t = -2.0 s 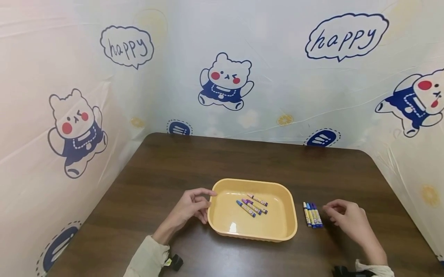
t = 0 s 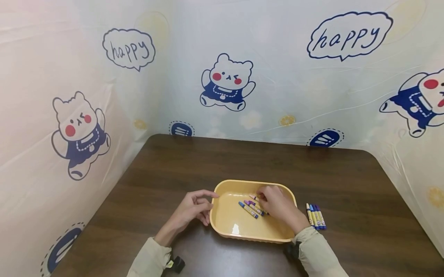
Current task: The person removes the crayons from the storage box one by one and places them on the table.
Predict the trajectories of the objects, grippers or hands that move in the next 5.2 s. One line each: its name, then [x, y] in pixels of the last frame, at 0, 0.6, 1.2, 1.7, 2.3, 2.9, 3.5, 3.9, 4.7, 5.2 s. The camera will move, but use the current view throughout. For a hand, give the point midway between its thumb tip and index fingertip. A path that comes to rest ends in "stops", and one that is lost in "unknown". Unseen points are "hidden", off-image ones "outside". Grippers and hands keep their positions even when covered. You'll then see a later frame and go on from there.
pale pink crayon: [256, 199] [256, 200] [259, 199] [262, 193] [264, 191] [268, 188] [280, 196] [287, 199] [315, 202] [327, 206]
right hand: [253, 201] [253, 204] [254, 203] [256, 195] [257, 192] [261, 192] [270, 196] [279, 199] [308, 203] [320, 207]

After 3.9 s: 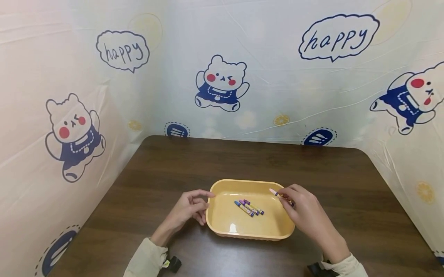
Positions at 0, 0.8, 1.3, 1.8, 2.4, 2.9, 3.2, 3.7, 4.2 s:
pale pink crayon: [280, 197] [308, 199] [320, 203] [320, 212] stops
right hand: [273, 198] [301, 201] [314, 205] [314, 212] [313, 213] [313, 211] [312, 207] [302, 196] [281, 188]

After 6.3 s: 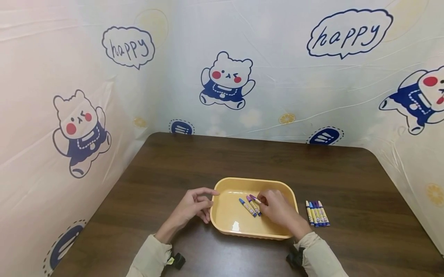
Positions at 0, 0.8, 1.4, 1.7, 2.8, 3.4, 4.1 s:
dark purple crayon: [259, 202] [266, 193] [278, 186] [285, 191] [321, 197] [328, 203] [328, 213]
right hand: [253, 204] [261, 195] [272, 189] [280, 194] [316, 200] [323, 206] [324, 214]

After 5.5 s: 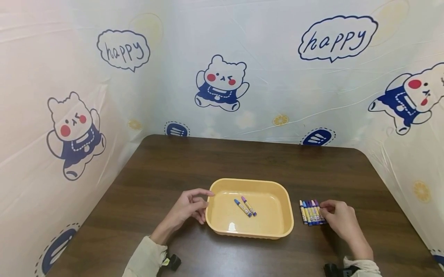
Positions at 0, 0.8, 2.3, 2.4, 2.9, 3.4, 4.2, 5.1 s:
light purple crayon: [248, 206] [248, 206] [247, 204] [246, 204] [247, 205] [247, 204] [252, 197] [264, 194]
right hand: [314, 209] [283, 188] [242, 206] [242, 207] [242, 208] [243, 207] [246, 200] [259, 195]

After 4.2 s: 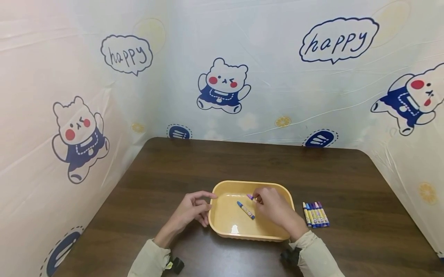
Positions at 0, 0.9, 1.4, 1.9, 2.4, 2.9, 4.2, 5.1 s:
light purple crayon: [255, 199] [267, 195] [285, 198] [306, 197] [326, 204] [327, 214] stops
right hand: [249, 202] [261, 197] [278, 199] [299, 198] [320, 205] [322, 213] [322, 207] [288, 191]

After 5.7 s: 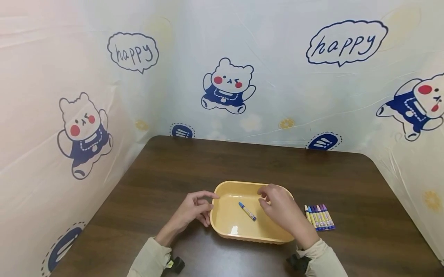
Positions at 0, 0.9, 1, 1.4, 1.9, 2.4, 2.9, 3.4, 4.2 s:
blue crayon: [248, 211] [247, 210] [247, 211] [247, 211] [247, 211] [251, 205] [259, 200] [276, 202] [326, 206]
right hand: [253, 198] [244, 213] [245, 213] [245, 214] [243, 214] [247, 209] [254, 203] [271, 206] [320, 210]

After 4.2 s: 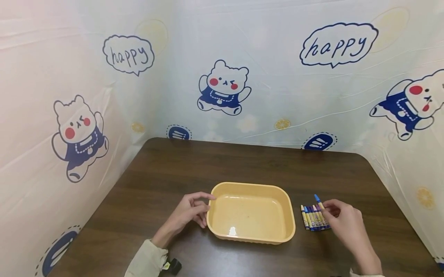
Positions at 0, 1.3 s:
blue crayon: [321, 205] [329, 216]
right hand: [316, 210] [322, 217]

